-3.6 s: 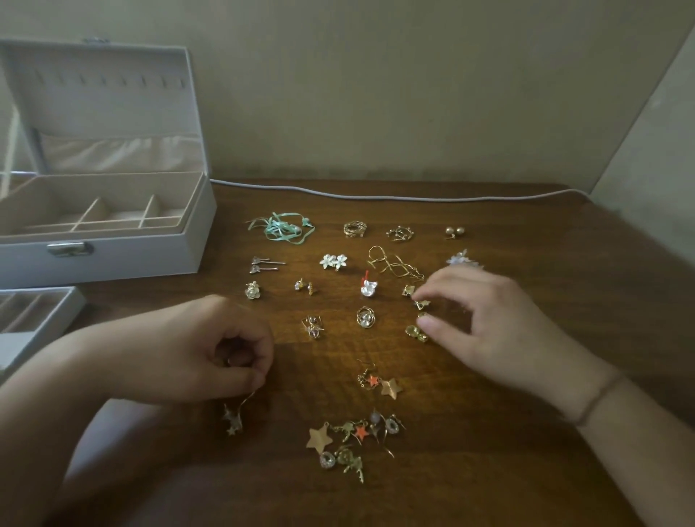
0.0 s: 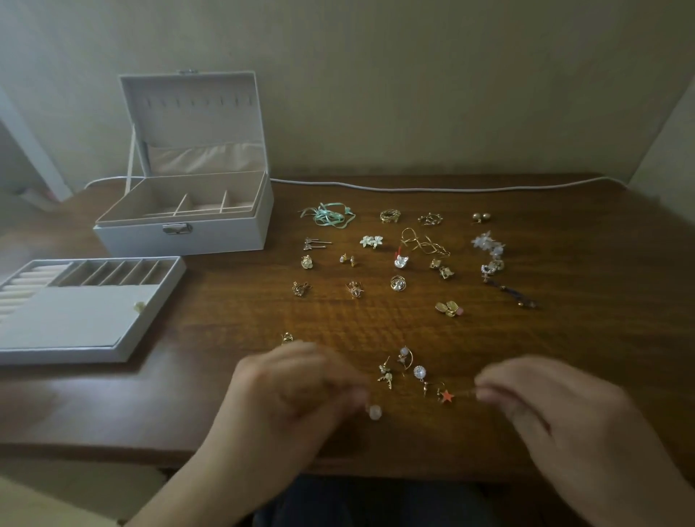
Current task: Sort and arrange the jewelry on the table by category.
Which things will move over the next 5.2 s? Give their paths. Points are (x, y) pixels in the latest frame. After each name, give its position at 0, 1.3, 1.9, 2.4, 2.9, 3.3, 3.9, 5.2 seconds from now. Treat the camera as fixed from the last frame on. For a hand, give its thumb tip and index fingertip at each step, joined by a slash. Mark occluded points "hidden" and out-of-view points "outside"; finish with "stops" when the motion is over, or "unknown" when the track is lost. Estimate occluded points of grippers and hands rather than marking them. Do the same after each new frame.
orange star earring: (446, 396) (298, 250) (254, 305) (285, 342) stops
wavy gold earring with beads: (375, 411) (275, 359) (275, 359) (309, 379) (308, 379) (326, 363) (346, 330) (346, 333)
wavy gold earring with beads: (404, 356) (404, 356) (404, 356) (404, 356) (404, 356) (404, 356) (404, 356) (372, 330)
left hand: (371, 396)/(371, 393) (288, 268)/(294, 264) (247, 286)/(251, 294) (286, 319)/(289, 320) (266, 280)/(280, 283) (330, 382)/(328, 350) (345, 329)/(341, 332) (333, 301)/(351, 296)
right hand: (480, 394)/(466, 392) (302, 246)/(297, 225) (287, 347)/(256, 343) (315, 351)/(313, 356) (311, 354)/(304, 354) (355, 331)/(342, 329) (446, 346)/(428, 342) (369, 316)/(357, 318)

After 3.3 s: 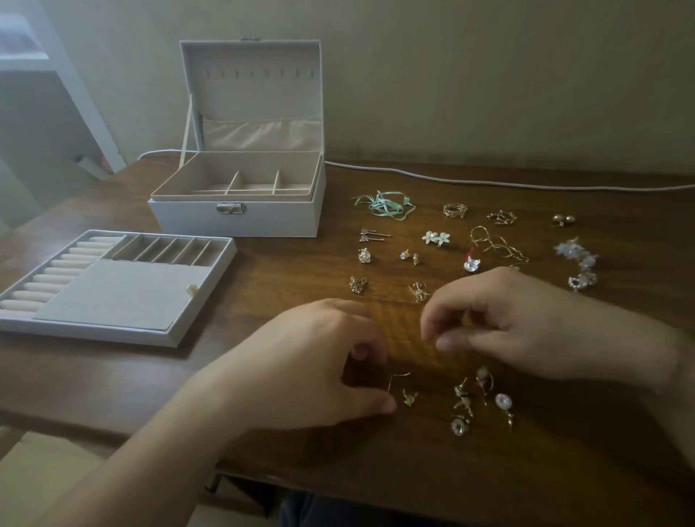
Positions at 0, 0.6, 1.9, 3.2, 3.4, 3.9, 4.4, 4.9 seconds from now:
wavy gold earring with beads: (396, 379) (417, 342) stops
wavy gold earring with beads: (483, 380) (483, 380) (440, 342) (454, 337) stops
oval crystal drop earring: (504, 403) (504, 403) (504, 403) (523, 356) (522, 356) (522, 356) (522, 356) (521, 369)
left hand: (404, 405)/(396, 363) (416, 341)/(413, 344) (400, 305)/(422, 302) (452, 376)/(458, 358) (446, 370)/(456, 357) (403, 326)/(441, 328) (415, 343)/(439, 331) (384, 286)/(401, 287)
right hand: (433, 347)/(420, 344) (550, 380)/(524, 370) (443, 328)/(428, 329) (530, 362)/(525, 362) (560, 351)/(553, 349) (575, 381)/(537, 347) (571, 336)/(545, 328) (523, 375)/(506, 365)

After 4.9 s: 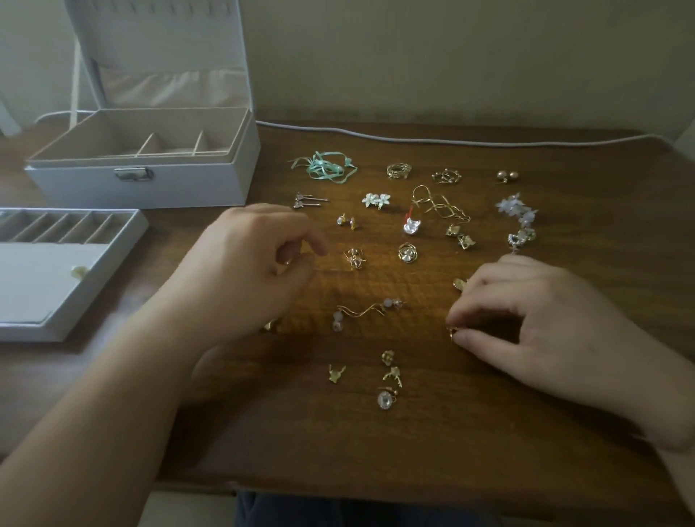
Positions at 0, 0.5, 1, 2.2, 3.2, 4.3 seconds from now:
crystal heart stud: (515, 354) (515, 354) (515, 354) (518, 347) hidden (529, 319)
gold-backed crystal stud: (388, 358) (388, 358) (388, 358) (390, 355) (535, 330) (518, 326)
left hand: (307, 253)/(326, 254) (298, 242)/(318, 245) (301, 254)/(323, 255) (393, 358)/(406, 349) (556, 313)/(525, 299) (350, 378)/(354, 379)
right hand: (453, 339)/(439, 329) (393, 406)/(367, 375) (466, 300)/(458, 291) (524, 365)/(494, 350) (558, 306)/(550, 300) (374, 375)/(368, 361)

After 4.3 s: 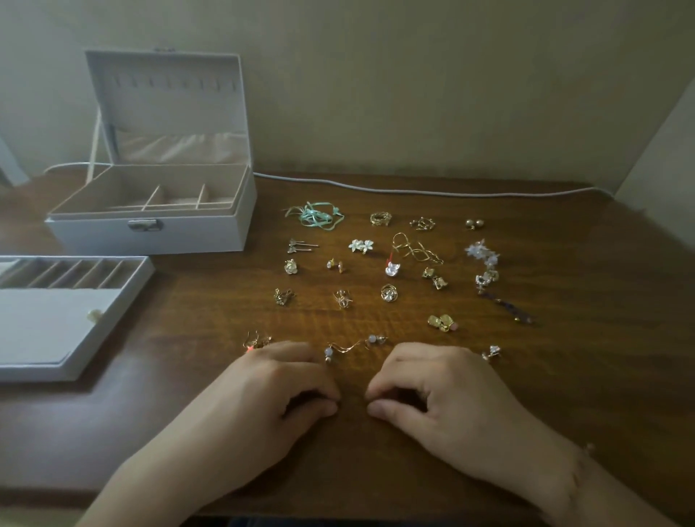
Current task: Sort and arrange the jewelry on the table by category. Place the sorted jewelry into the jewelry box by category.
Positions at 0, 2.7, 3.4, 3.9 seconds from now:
white jewelry tray with flap lid: (60, 313) hidden (54, 381) (60, 377)

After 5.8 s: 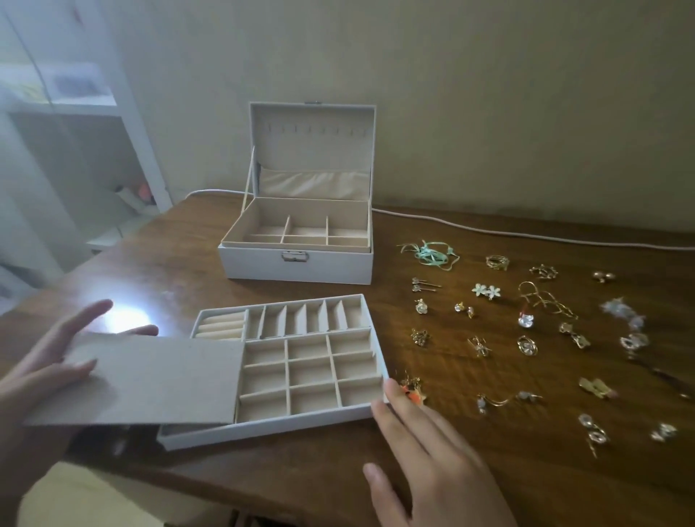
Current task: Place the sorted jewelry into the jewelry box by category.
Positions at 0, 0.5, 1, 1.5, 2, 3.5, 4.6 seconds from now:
white jewelry box: (301, 234) (301, 234) (301, 234) (301, 234) (310, 237) (303, 222) (321, 205)
white jewelry tray with flap lid: (285, 369) (186, 353) (199, 329) (234, 281) stops
turquoise cord: (432, 254) (432, 254) (432, 254) (427, 248) (422, 262) (272, 246) (272, 246)
right hand: (363, 471)/(363, 417) (282, 411)/(278, 352) (444, 314)/(431, 281) (424, 248)/(428, 216) (430, 247)/(419, 247) (362, 232)/(368, 221) (553, 260)/(548, 252)

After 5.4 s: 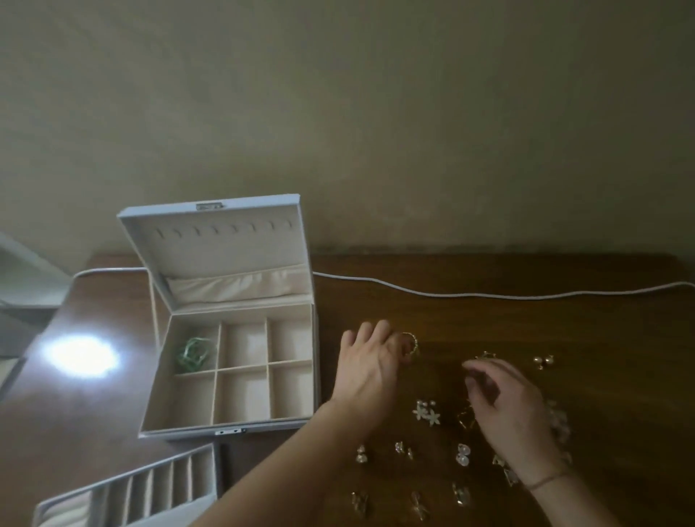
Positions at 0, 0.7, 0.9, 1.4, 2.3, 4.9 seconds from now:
gold hoop earrings: (407, 344) (254, 336) stops
studded gold hoop earrings: (486, 355) (486, 355) (486, 355) (486, 355) (478, 370) (251, 356)
left hand: (407, 351)/(408, 342) (239, 367)/(243, 362) (242, 360)/(241, 357) (353, 377)/(360, 371) (457, 395)/(462, 370) unknown
right hand: (466, 381)/(460, 361) (381, 389)/(376, 374) (403, 396)/(398, 382) (491, 405)/(483, 386) (483, 365)/(475, 352) unknown

